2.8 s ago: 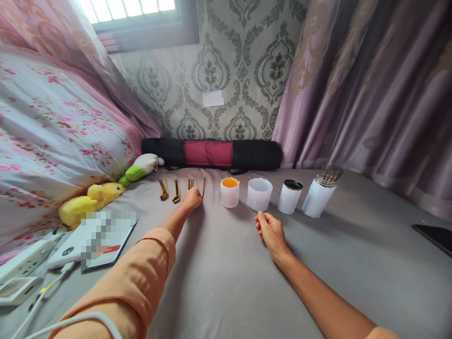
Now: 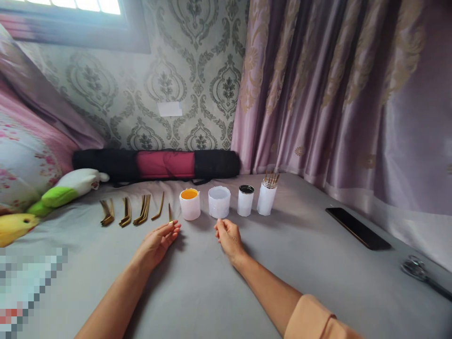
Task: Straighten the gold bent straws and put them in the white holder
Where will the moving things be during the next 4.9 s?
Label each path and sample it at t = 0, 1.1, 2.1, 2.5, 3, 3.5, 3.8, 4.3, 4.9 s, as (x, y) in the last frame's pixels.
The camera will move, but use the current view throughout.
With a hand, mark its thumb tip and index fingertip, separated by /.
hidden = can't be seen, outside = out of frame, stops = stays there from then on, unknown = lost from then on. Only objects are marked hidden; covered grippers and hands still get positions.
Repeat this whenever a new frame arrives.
gold bent straw: (170, 214) (165, 224) (178, 208) (190, 208) (202, 215) (207, 219) (208, 222) (212, 224) (212, 225)
left hand: (175, 227)/(177, 222) (177, 235)/(182, 230) (179, 240)/(188, 234) (181, 243)/(190, 237) (184, 245)/(193, 238) (186, 248)/(194, 239) stops
right hand: (219, 219)/(215, 230) (215, 222)/(214, 231) (212, 223)/(210, 231) (210, 224)/(208, 229) (208, 226)/(205, 227) (207, 228)/(204, 226) (208, 231)/(204, 226) (204, 231)/(201, 229) (205, 229)/(203, 230)

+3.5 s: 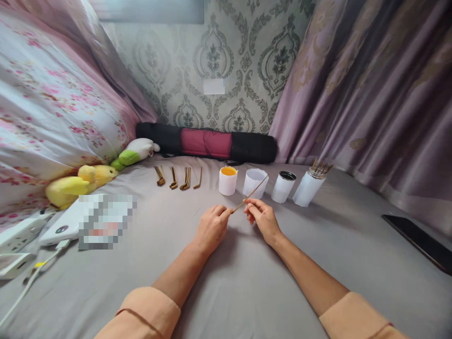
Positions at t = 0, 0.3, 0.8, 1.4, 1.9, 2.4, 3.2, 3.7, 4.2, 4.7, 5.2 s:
gold bent straw: (249, 196) (249, 199) (253, 202) (253, 203) (251, 203) (252, 203) (254, 205) (252, 206) (256, 206) (260, 208) (301, 185)
left hand: (227, 217)/(234, 211) (228, 218)/(235, 213) (228, 219)/(235, 216) (229, 217)/(234, 214) (229, 211)/(232, 210) (233, 214)/(237, 216) (239, 221)/(242, 221) (238, 220)/(242, 219) (238, 221)/(242, 220) (241, 222)/(241, 221) (233, 218)/(238, 217)
right hand: (249, 204)/(244, 202) (250, 207)/(244, 202) (247, 206)/(241, 204) (247, 204)/(243, 205) (250, 202)/(247, 204) (249, 204)/(246, 206) (252, 203)/(247, 206) (275, 187)/(265, 193) (285, 185)/(276, 192) (291, 186)/(284, 192) (336, 160)/(328, 167)

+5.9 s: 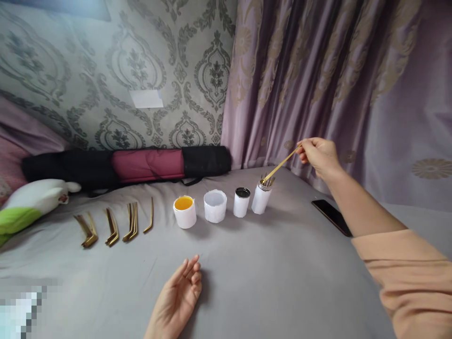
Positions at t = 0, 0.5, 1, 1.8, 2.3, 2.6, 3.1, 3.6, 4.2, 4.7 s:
gold bent straw: (279, 166) (281, 164) (275, 170) (270, 182) (268, 184) stops
right hand: (303, 142)/(297, 145) (300, 141)/(293, 144) (287, 148)/(283, 152) (277, 165)/(273, 169) (274, 170)/(270, 171) (273, 170)/(271, 172) (271, 171)/(270, 172) (270, 174)/(270, 176) (270, 176)/(270, 176) (273, 178)/(275, 180)

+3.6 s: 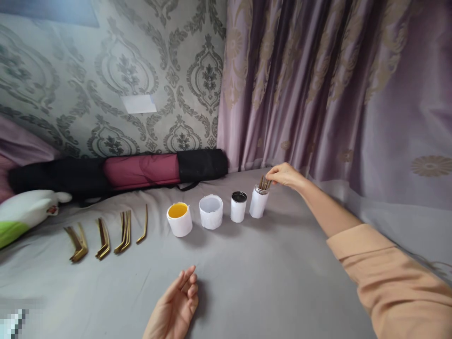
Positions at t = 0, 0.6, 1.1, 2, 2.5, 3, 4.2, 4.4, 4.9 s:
left hand: (188, 277)/(193, 269) (188, 277)/(192, 269) (187, 277)/(193, 269) (187, 276)/(193, 269) (183, 272)/(191, 267) (183, 273)/(191, 267) (184, 264)/(186, 263) (178, 256)/(177, 255) (157, 243)/(156, 244)
right hand: (267, 177)/(267, 179) (266, 178)/(267, 179) (269, 181)/(272, 182) (279, 177)/(278, 179) (264, 195)/(264, 203) (224, 228)/(224, 238) (211, 241)/(211, 251) stops

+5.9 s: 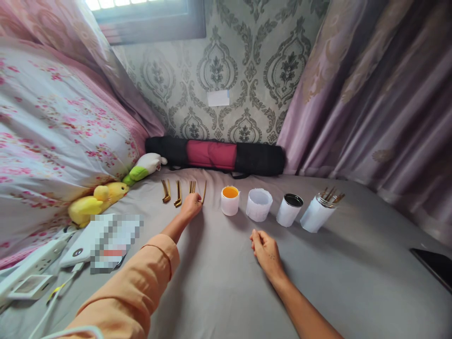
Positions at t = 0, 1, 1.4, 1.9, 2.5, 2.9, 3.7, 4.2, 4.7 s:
gold bent straw: hidden hidden hidden hidden hidden hidden (195, 188) (207, 192) (207, 197)
left hand: (199, 201)/(202, 200) (201, 202)/(203, 201) (200, 204)/(203, 203) (200, 204)/(203, 204) (201, 204)/(203, 204) (202, 203)/(203, 203) (203, 200)/(204, 201) (210, 201)/(209, 202) (212, 208)/(212, 205)

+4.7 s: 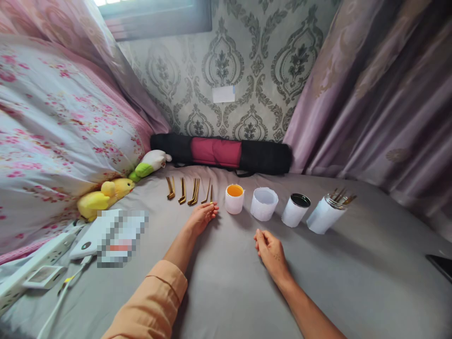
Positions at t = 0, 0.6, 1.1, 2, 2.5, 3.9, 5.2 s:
gold bent straw: (211, 195) (214, 203) (217, 207) (222, 205) (234, 201) (257, 227) (263, 227)
left hand: (216, 206)/(216, 204) (222, 217)/(222, 214) (226, 223)/(228, 219) (229, 229)/(233, 222) (232, 233)/(239, 226) (238, 242)/(246, 236) (237, 239)/(242, 234)
right hand: (257, 231)/(255, 241) (257, 231)/(255, 241) (257, 232)/(254, 241) (258, 232)/(254, 239) (259, 232)/(254, 236) (259, 231)/(254, 228) (262, 229)/(257, 229)

